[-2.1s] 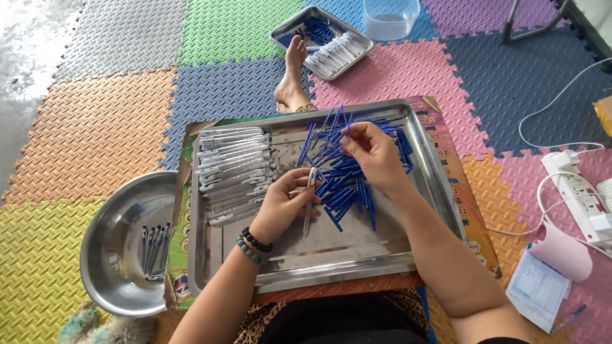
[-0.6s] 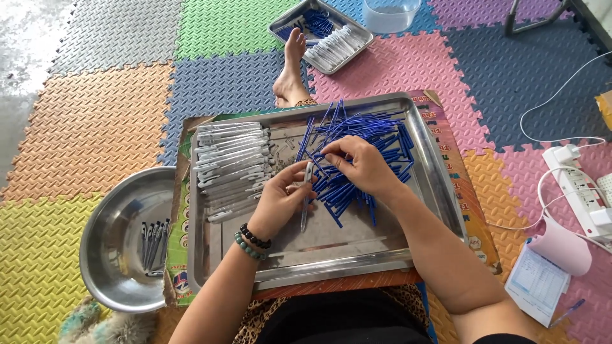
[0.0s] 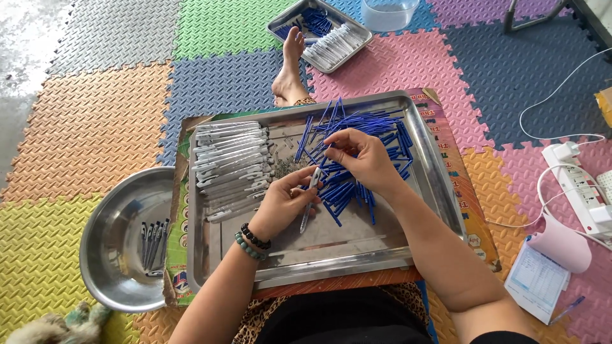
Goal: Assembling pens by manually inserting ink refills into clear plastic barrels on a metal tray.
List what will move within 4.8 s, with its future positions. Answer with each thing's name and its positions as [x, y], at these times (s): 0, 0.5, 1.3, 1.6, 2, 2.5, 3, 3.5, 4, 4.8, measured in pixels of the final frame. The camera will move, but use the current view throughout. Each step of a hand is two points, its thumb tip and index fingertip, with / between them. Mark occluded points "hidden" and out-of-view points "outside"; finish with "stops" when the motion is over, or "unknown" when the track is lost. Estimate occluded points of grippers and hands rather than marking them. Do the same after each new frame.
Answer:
clear pen barrel with white clip: [310, 198] [308, 198] [311, 187] [311, 187] [200, 193] [116, 220] [152, 268] stops
clear pen barrel with white clip: hidden hidden hidden hidden [243, 210] [243, 210] [257, 208] [303, 184] [312, 193] [298, 189]
left hand: [317, 191]/[317, 166] [316, 191]/[317, 167] [313, 189]/[316, 179] [313, 189]/[316, 179] [221, 177]/[220, 162] [123, 224]/[107, 218] [258, 214]/[254, 210] [306, 184]/[306, 156] [308, 197]/[310, 164] [295, 185]/[289, 152]
right hand: [325, 153]/[324, 142] [325, 152]/[324, 146] [326, 150]/[327, 151] [324, 152]/[324, 153] [324, 155]/[326, 154] [323, 162]/[327, 158] [329, 156]/[328, 150] [321, 147]/[325, 138] [314, 160]/[318, 152] [338, 178]/[338, 175]

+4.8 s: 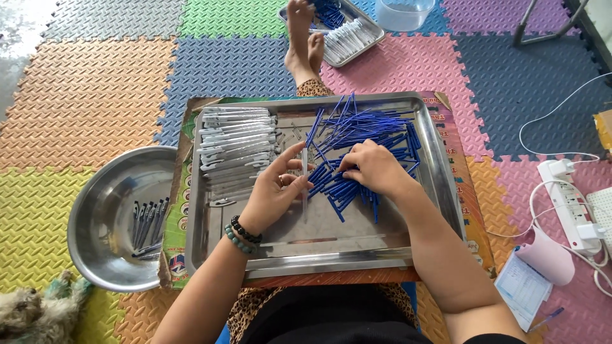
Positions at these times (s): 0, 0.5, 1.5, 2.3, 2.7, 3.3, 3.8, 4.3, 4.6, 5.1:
clear pen barrel with white clip: [305, 182] [314, 194] [312, 196] [316, 199] [316, 200] [309, 193] [309, 195] [315, 200] stops
thin blue ink refill: hidden [329, 155] [337, 142] [335, 139] [329, 150] hidden hidden hidden hidden hidden
left hand: [303, 178]/[300, 143] [316, 185]/[318, 156] [313, 185]/[318, 159] [319, 190]/[324, 164] [320, 191]/[326, 165] [311, 182]/[313, 160] [314, 184]/[315, 163] [320, 192]/[326, 171] stops
right hand: [344, 174]/[343, 171] [331, 155]/[332, 149] [345, 135]/[346, 131] [331, 156]/[337, 117] [332, 157]/[329, 121] [341, 158]/[338, 160] [340, 149]/[336, 152] [337, 149]/[330, 144] [332, 152]/[331, 146] [330, 153]/[325, 152]

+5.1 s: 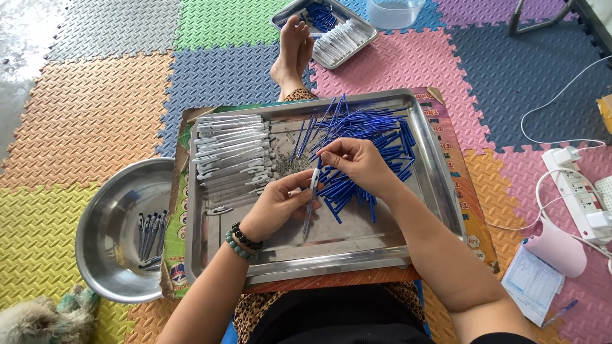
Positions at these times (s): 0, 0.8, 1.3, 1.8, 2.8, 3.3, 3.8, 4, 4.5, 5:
clear pen barrel with white clip: [311, 203] [310, 203] [306, 198] [280, 171] [95, 212] hidden hidden hidden hidden hidden
clear pen barrel with white clip: [233, 207] [233, 207] [233, 207] [233, 207] [233, 207] [242, 201] [295, 185] [314, 187] [310, 193] [303, 189]
left hand: [314, 191]/[319, 171] [312, 192]/[318, 171] [305, 184]/[309, 163] [271, 163]/[258, 134] [136, 194]/[120, 185] [217, 221]/[214, 214] [290, 170]/[286, 157] [316, 174]/[315, 165] [317, 180]/[316, 168] [301, 179]/[303, 159]
right hand: [322, 156]/[317, 155] [316, 165]/[312, 166] [321, 154]/[316, 151] [302, 171]/[306, 169] [323, 171]/[331, 168] [327, 157]/[325, 154] [329, 148]/[330, 142] [326, 149]/[330, 142] [314, 166]/[315, 160] [363, 137]/[363, 134]

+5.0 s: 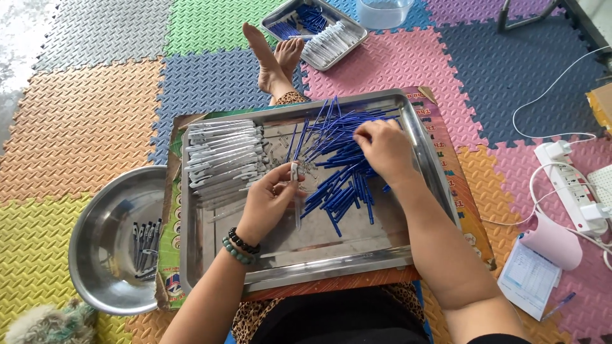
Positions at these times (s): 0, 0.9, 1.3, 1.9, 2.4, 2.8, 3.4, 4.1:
clear pen barrel with white clip: [296, 194] [296, 201] [296, 207] [302, 205] [300, 203] [300, 206] [303, 210] [306, 210]
thin blue ink refill: hidden [318, 154] [319, 162] [315, 168] hidden hidden hidden hidden
left hand: [294, 184]/[296, 163] [299, 188]/[301, 164] [305, 195]/[309, 172] [308, 196]/[311, 169] [306, 193]/[304, 164] [307, 195]/[306, 167] [308, 202]/[311, 175] [311, 200]/[311, 172]
right hand: [357, 138]/[356, 136] [334, 140]/[329, 139] [333, 145]/[324, 144] [320, 155]/[313, 146] [339, 165]/[343, 160] [319, 162]/[317, 162] [322, 154]/[316, 156] [316, 168]/[314, 152]

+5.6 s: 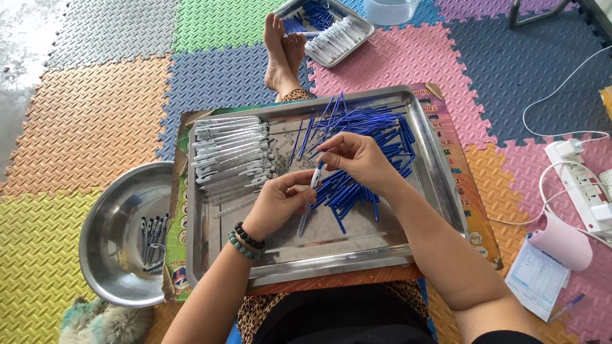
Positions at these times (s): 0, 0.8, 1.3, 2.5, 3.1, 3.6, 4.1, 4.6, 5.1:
clear pen barrel with white clip: [310, 201] [311, 184] [312, 183] [313, 184] [282, 175] [128, 229] hidden hidden hidden
clear pen barrel with white clip: hidden hidden hidden hidden hidden [246, 204] [255, 202] [315, 185] [298, 183]
blue plastic pen tube: [321, 163] [329, 148] hidden hidden hidden hidden hidden hidden hidden
left hand: [317, 193]/[316, 170] [312, 192]/[317, 174] [311, 192]/[316, 175] [312, 196]/[316, 179] [271, 191]/[278, 173] [121, 209]/[97, 200] [253, 209]/[255, 200] [314, 190]/[318, 173] [300, 184]/[302, 167]
right hand: [320, 156]/[317, 147] [333, 139]/[326, 139] [328, 149]/[321, 149] [330, 144]/[334, 160] [334, 136]/[329, 143] [323, 172]/[323, 168] [327, 148]/[329, 146] [327, 145]/[329, 140] [322, 145]/[319, 144]

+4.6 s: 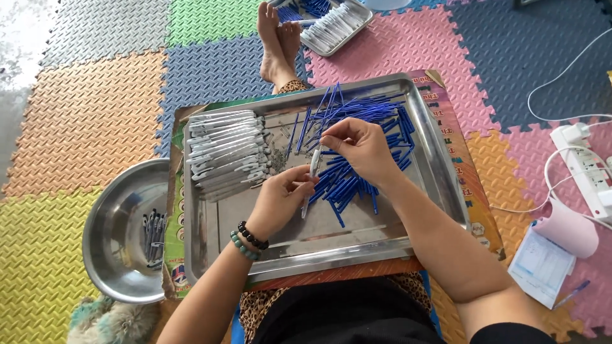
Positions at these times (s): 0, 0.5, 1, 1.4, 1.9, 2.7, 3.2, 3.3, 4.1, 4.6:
clear pen barrel with white clip: [311, 181] [293, 179] [293, 183] [295, 187] [299, 191] [298, 189] [303, 194] stops
left hand: [310, 185]/[314, 168] [295, 180]/[297, 163] [297, 184]/[297, 164] [301, 189]/[302, 167] [304, 195]/[307, 173] [302, 189]/[305, 168] [307, 195]/[309, 174] stops
right hand: [321, 139]/[323, 135] [317, 139]/[314, 139] [325, 134]/[322, 131] [320, 143]/[316, 141] [312, 153]/[298, 146] [317, 147]/[312, 146] [316, 149]/[315, 140] [317, 149]/[321, 129] [311, 146]/[309, 141] [311, 153]/[312, 154]

